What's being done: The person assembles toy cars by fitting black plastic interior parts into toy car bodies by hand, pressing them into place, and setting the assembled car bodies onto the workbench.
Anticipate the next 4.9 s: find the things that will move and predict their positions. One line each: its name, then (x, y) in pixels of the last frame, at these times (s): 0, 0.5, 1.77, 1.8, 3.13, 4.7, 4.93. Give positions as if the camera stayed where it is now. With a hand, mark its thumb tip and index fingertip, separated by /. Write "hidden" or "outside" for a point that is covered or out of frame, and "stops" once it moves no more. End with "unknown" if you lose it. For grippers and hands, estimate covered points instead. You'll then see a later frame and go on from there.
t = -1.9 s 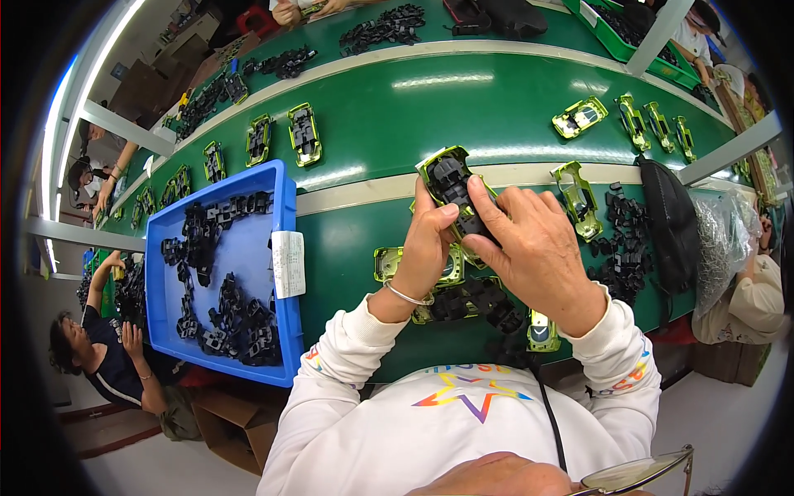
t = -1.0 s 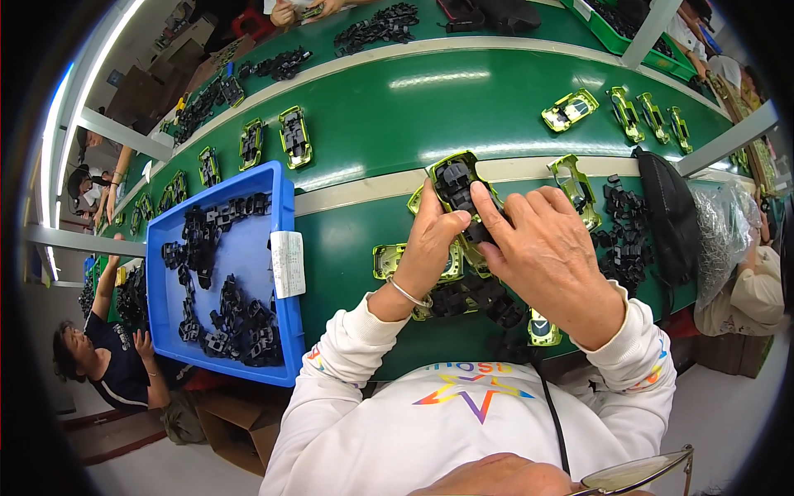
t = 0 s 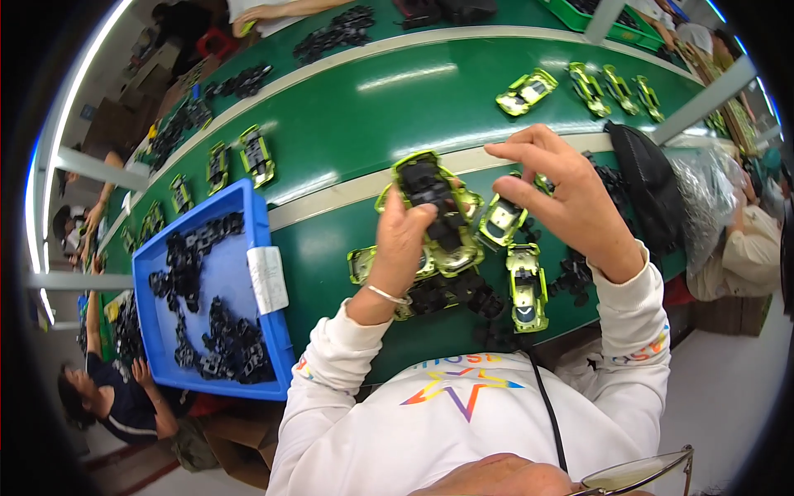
lime green toy car body: (437, 211) (416, 178) (412, 197) (412, 196) (358, 131) (280, 133) (280, 133)
lime green toy car body: (540, 170) (540, 170) (540, 170) (540, 170) (538, 161) (426, 140) (436, 183)
black plastic car interior: (478, 293) (478, 293) (478, 293) (478, 293) (478, 293) (540, 204) (530, 177)
left hand: (427, 208)/(428, 169) (386, 164)/(392, 147) (423, 205)/(425, 157) (424, 205)/(427, 156) (347, 133)/(352, 116) (411, 94)/(427, 100) (416, 140)/(437, 149)
right hand: (501, 194)/(498, 158) (593, 194)/(595, 183) (459, 200)/(433, 179) (457, 197)/(430, 176) (537, 188)/(533, 161) (558, 229)/(552, 197) (545, 208)/(542, 173)

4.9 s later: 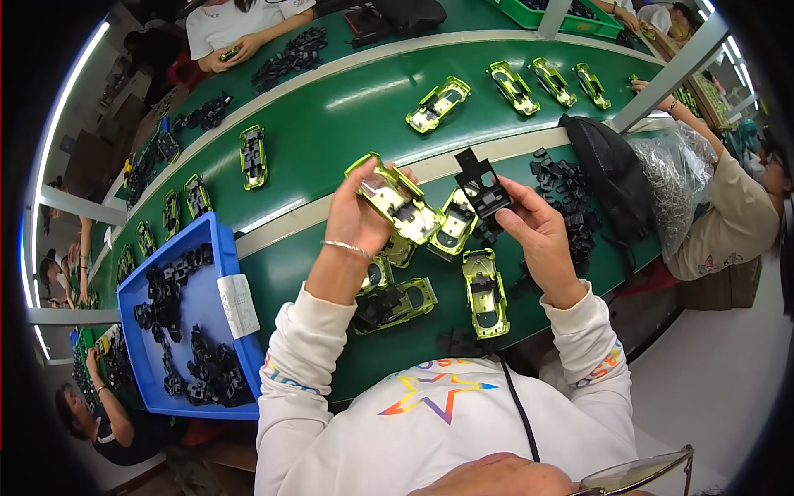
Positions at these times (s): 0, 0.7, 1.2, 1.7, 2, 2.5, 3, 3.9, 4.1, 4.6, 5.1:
lime green toy car body: (393, 200) (386, 215) (376, 223) (367, 228) (367, 228) (374, 226) (378, 233) (410, 246) (417, 242) (400, 222) (391, 212)
black plastic car interior: (481, 185) (421, 185) (393, 223) (380, 228) (380, 227) (386, 226) (388, 232) (417, 241) (422, 238) (404, 217) (400, 208)
left hand: (367, 160)/(389, 166) (412, 196)/(397, 176) (340, 181)/(382, 174) (321, 191)/(376, 172) (321, 194)/(376, 171) (381, 232)/(381, 170) (387, 243)/(381, 163) (407, 248)/(403, 191) (416, 242)/(417, 208) (398, 220)/(404, 196) (392, 226)/(396, 190)
right hand: (498, 214)/(494, 179) (429, 218)/(438, 163) (419, 251)/(404, 194) (398, 272)/(391, 205) (399, 271)/(391, 204) (407, 267)/(398, 206) (415, 282)/(396, 219) (397, 204)/(393, 205) (405, 196)/(403, 197) (417, 202)/(431, 145) (433, 254)/(405, 211)

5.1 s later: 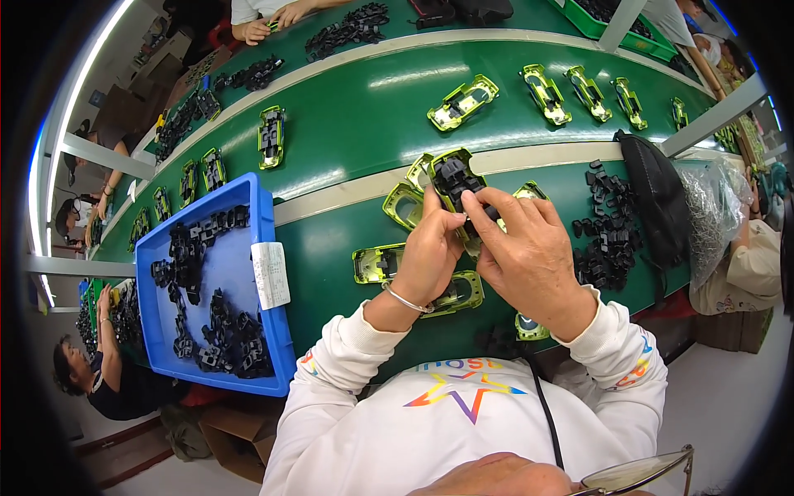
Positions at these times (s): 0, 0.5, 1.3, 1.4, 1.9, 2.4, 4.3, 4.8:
lime green toy car body: (463, 198) (459, 194) (465, 198) (465, 200) (441, 176) (437, 182) (452, 203) (317, 118)
black plastic car interior: (463, 196) (459, 191) (463, 194) (463, 195) (439, 171) (435, 178) (452, 197) (316, 113)
left hand: (455, 213)/(462, 177) (454, 218)/(438, 170) (454, 234)/(448, 169) (453, 232)/(449, 168) (432, 176)/(437, 151) (429, 184)/(435, 157) (448, 212)/(440, 167) (308, 116)/(309, 104)
right hand: (492, 248)/(474, 200) (494, 246)/(467, 193) (480, 246)/(465, 204) (480, 247)/(465, 205) (612, 185)/(610, 164) (591, 193)/(596, 182) (464, 209)/(473, 183) (570, 211)/(563, 193)

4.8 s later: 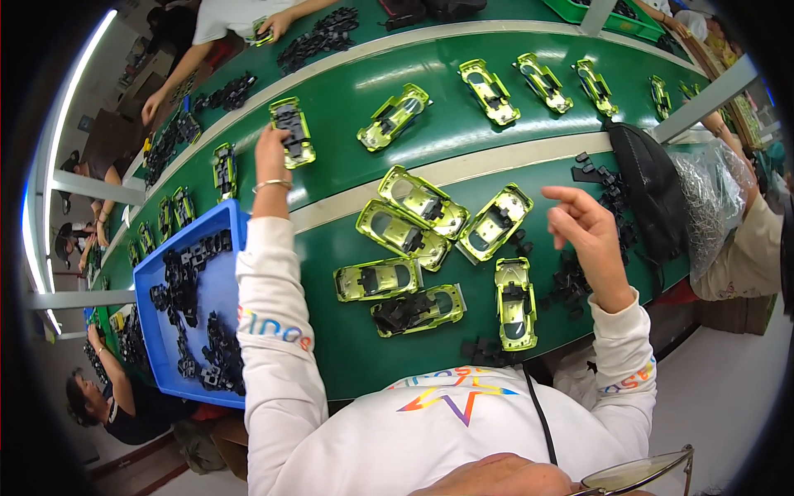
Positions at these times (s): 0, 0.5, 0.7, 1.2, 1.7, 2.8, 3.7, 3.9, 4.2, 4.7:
lime green toy car body: (292, 133) (266, 147) stops
lime green toy car body: (393, 117) (393, 117) (389, 105) (307, 216) (311, 254) (380, 259) (362, 238) (367, 231) (367, 230) (372, 239)
black plastic car interior: (290, 128) (265, 144) stops
black plastic car interior: (401, 312) (401, 312) (401, 312) (394, 319) (414, 259) (432, 213) (390, 223) (390, 221) (389, 221) (398, 223)
left hand: (283, 132)/(284, 119) (406, 113)/(382, 71) (396, 117)/(374, 85) (288, 153)/(311, 146) (314, 182)/(368, 166) (424, 214)/(419, 194) (351, 205)/(398, 186) (349, 211)/(394, 186) (346, 216)/(394, 189) (360, 219)/(392, 186)
right hand: (552, 214)/(543, 194) (577, 235)/(577, 217) (560, 257)/(558, 244) (446, 316)/(432, 307) (434, 249)/(427, 234) (450, 217)/(444, 208) (417, 252)/(419, 205) (412, 253)/(414, 206) (410, 256)/(405, 200) (410, 259)/(417, 197)

